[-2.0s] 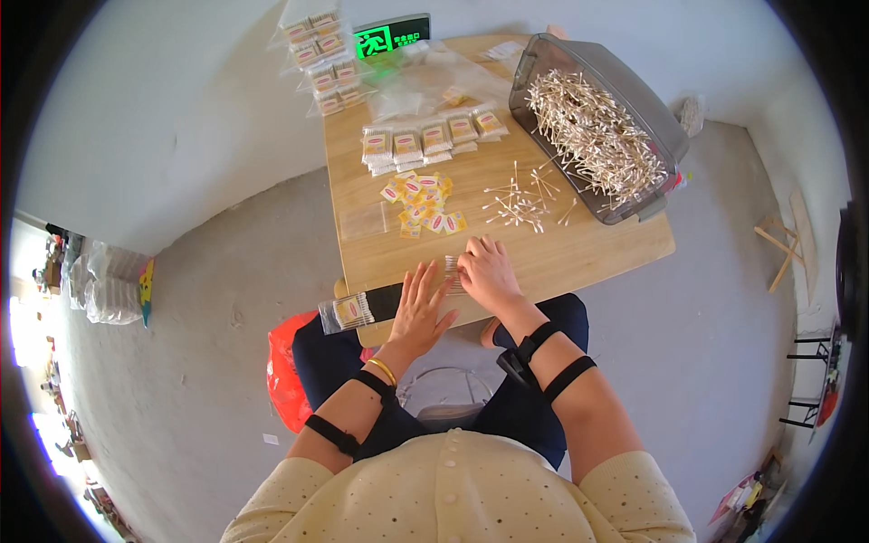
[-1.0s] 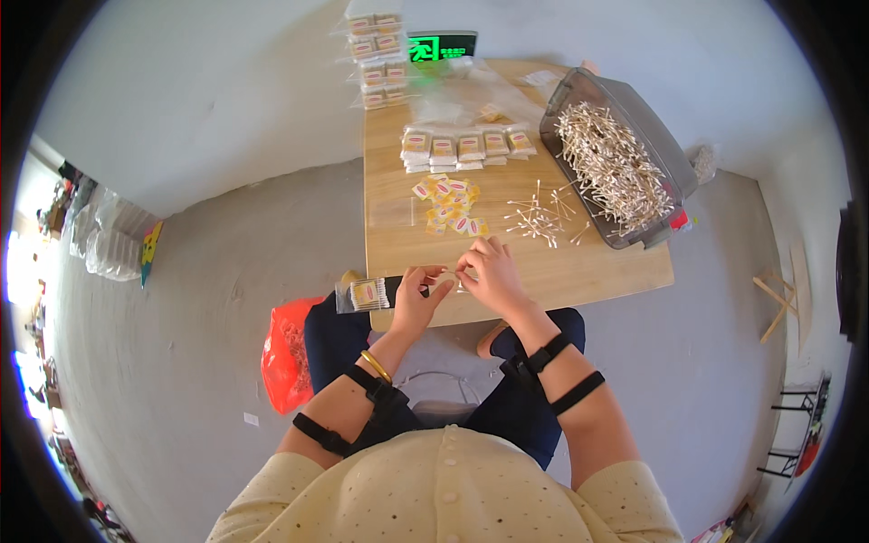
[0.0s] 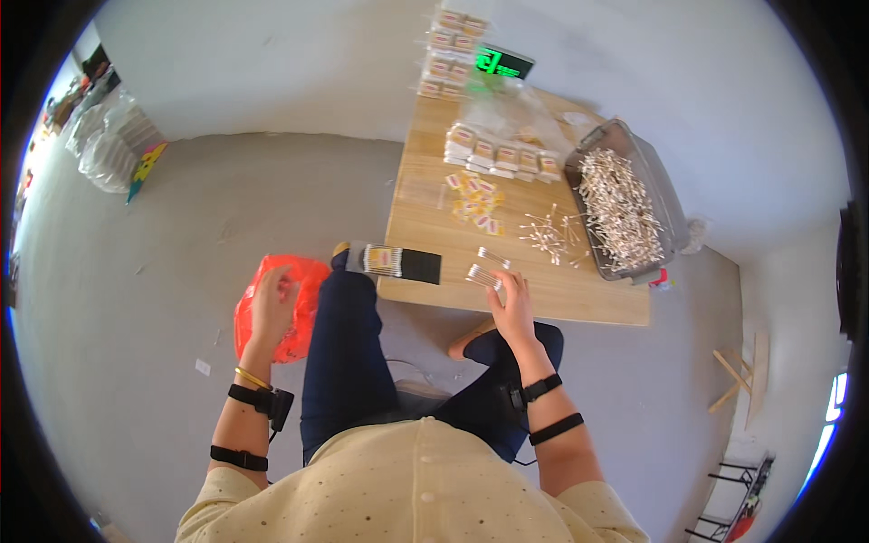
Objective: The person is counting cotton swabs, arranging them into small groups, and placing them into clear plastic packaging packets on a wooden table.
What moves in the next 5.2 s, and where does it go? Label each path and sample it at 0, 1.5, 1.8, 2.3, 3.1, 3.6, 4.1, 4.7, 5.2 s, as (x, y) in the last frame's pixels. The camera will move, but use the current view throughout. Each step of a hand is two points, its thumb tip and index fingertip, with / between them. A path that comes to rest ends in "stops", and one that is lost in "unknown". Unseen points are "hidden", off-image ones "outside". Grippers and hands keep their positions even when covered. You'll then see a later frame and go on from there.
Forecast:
left hand: (298, 290)/(292, 272) (490, 298)/(492, 259) (489, 302)/(488, 262) (484, 291)/(483, 255) (476, 297)/(466, 253) (460, 294)/(460, 251) (462, 295)/(462, 255) stops
right hand: (485, 292)/(488, 276) (495, 241)/(496, 241) (487, 249)/(486, 246) (505, 275)/(499, 262) (466, 291)/(494, 259) (477, 304)/(484, 281) (477, 303)/(482, 282) (479, 297)/(485, 278) (483, 288)/(486, 271)

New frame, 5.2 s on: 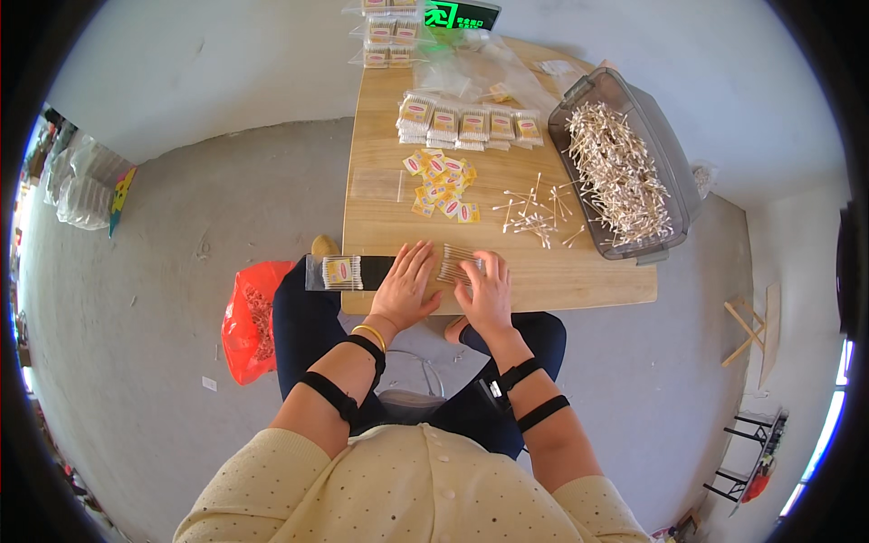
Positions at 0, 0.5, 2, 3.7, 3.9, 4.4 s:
single cotton swab: hidden hidden hidden (346, 343) (327, 328) hidden
left hand: (438, 293)/(434, 253) (438, 293)/(434, 254) (441, 290)/(442, 258) (337, 342)/(331, 341) (299, 326)/(296, 331) (248, 334)/(239, 342)
right hand: (461, 282)/(463, 263) (461, 273)/(463, 256) (460, 260)/(461, 257) (362, 351)/(367, 350) (360, 348)/(365, 338) (509, 216)/(510, 210)

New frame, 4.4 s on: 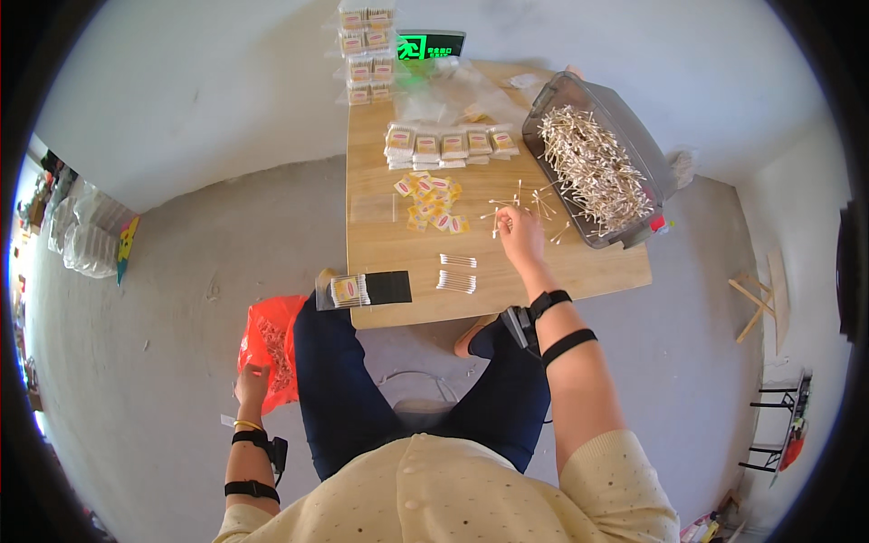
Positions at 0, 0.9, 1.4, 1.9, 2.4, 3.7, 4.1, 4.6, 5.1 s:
row of cotton swabs: (458, 274) (455, 275) (456, 274) (443, 277) (443, 276) hidden (444, 276) stops
left hand: (264, 364)/(255, 372) (426, 289)/(427, 277) (443, 301)/(424, 258) (446, 302)/(420, 260) (430, 322)/(423, 288) (434, 309)/(424, 275) (435, 305)/(424, 271) (435, 297)/(425, 265) (326, 277)/(307, 261)
right hand: (498, 224)/(497, 218) (459, 264)/(455, 263) (443, 304)/(471, 261) (435, 304)/(453, 263) (429, 301)/(452, 259) unknown

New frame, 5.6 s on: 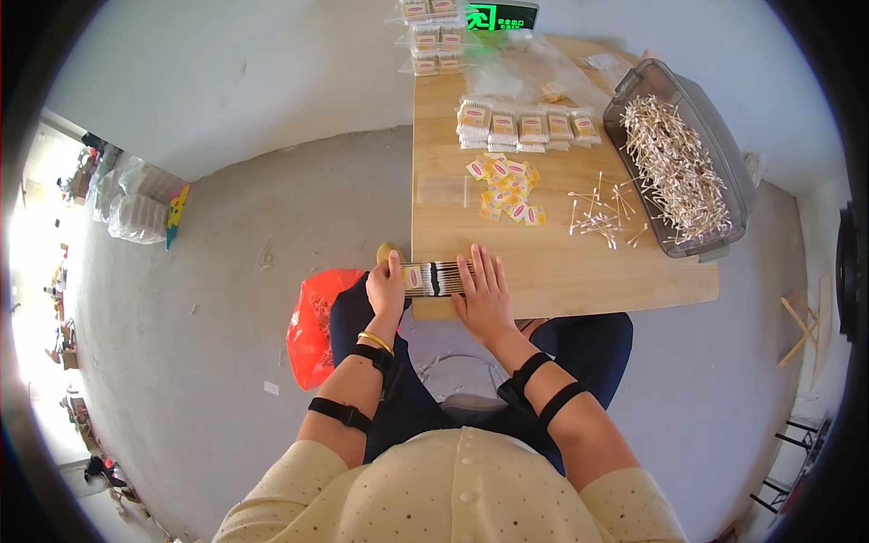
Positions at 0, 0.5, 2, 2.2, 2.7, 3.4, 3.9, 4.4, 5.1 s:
row of cotton swabs: hidden hidden (595, 225) (596, 225) (567, 243) (551, 262) (545, 271) (547, 266) (555, 269)
left hand: (391, 249)/(391, 276) (390, 251)/(405, 265) (355, 261)/(358, 272) (352, 263)/(353, 268) (468, 295)/(467, 289) (531, 295)/(531, 250) (521, 311)/(531, 270) (523, 300)/(527, 255) (533, 294)/(539, 252)
right hand: (454, 294)/(462, 254) (446, 296)/(447, 258) (509, 268)/(520, 238) (592, 252)/(604, 228) (556, 249)/(561, 246) (569, 287)/(574, 265) (578, 268)/(580, 267) (590, 260)/(600, 253) (578, 236)/(578, 228)

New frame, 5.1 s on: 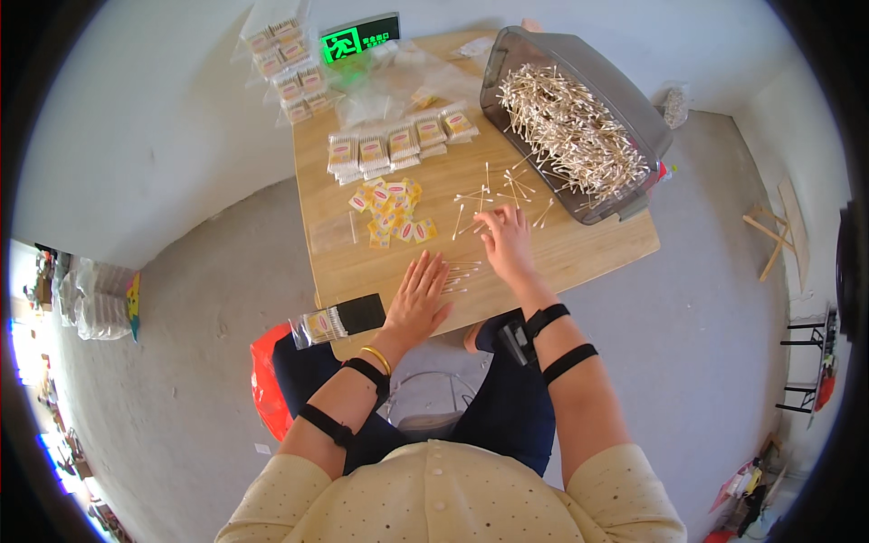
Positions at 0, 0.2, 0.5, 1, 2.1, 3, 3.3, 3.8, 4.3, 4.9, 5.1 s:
row of cotton swabs: (460, 277) (463, 276) (452, 279) (458, 269) (438, 275) (445, 274) stops
left hand: (451, 305)/(446, 263) (454, 304)/(452, 264) (453, 304)/(445, 263) (451, 261)/(451, 226) (450, 298)/(442, 257) (450, 299)/(435, 257) (449, 299)/(435, 259) (448, 300)/(435, 261) (450, 305)/(430, 260) stops
right hand: (484, 235)/(481, 227) (483, 228)/(479, 222) (454, 252)/(453, 248) (483, 248)/(473, 228) (434, 279)/(445, 246) (509, 233)/(498, 215) (497, 218)/(500, 215) (488, 219)/(492, 216) (444, 262)/(441, 254) (468, 296)/(463, 283) (460, 307)/(452, 290)

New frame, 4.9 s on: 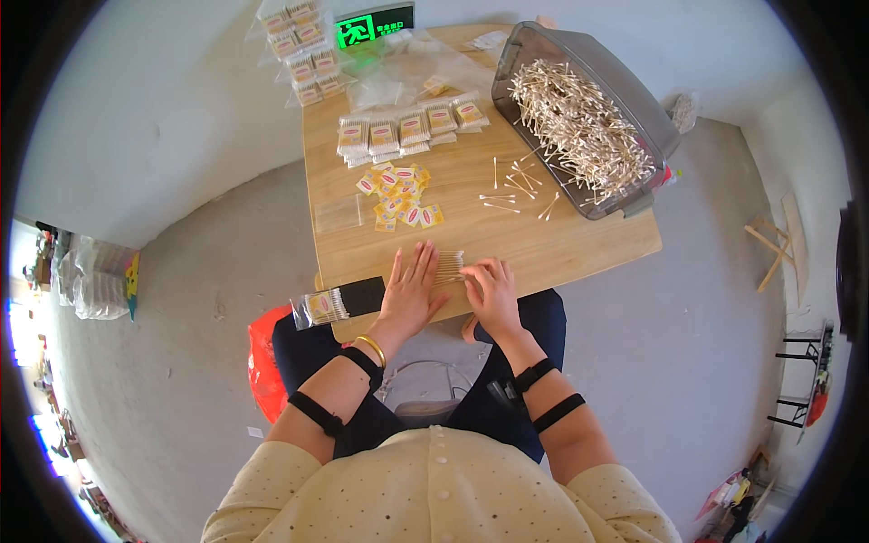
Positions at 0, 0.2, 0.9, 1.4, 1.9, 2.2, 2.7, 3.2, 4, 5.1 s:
left hand: (448, 295)/(433, 250) (448, 296)/(432, 250) (431, 312)/(411, 267) (441, 303)/(410, 259) (448, 287)/(411, 247) (432, 287)/(404, 245) (423, 293)/(410, 248) (430, 295)/(412, 249) stops
right hand: (469, 284)/(464, 271) (461, 295)/(453, 277) (459, 301)/(452, 270) (438, 289)/(451, 242) (431, 289)/(444, 245) (441, 290)/(449, 250) (446, 300)/(443, 284) (445, 294)/(444, 276) (449, 280)/(444, 264) (448, 265)/(443, 256)

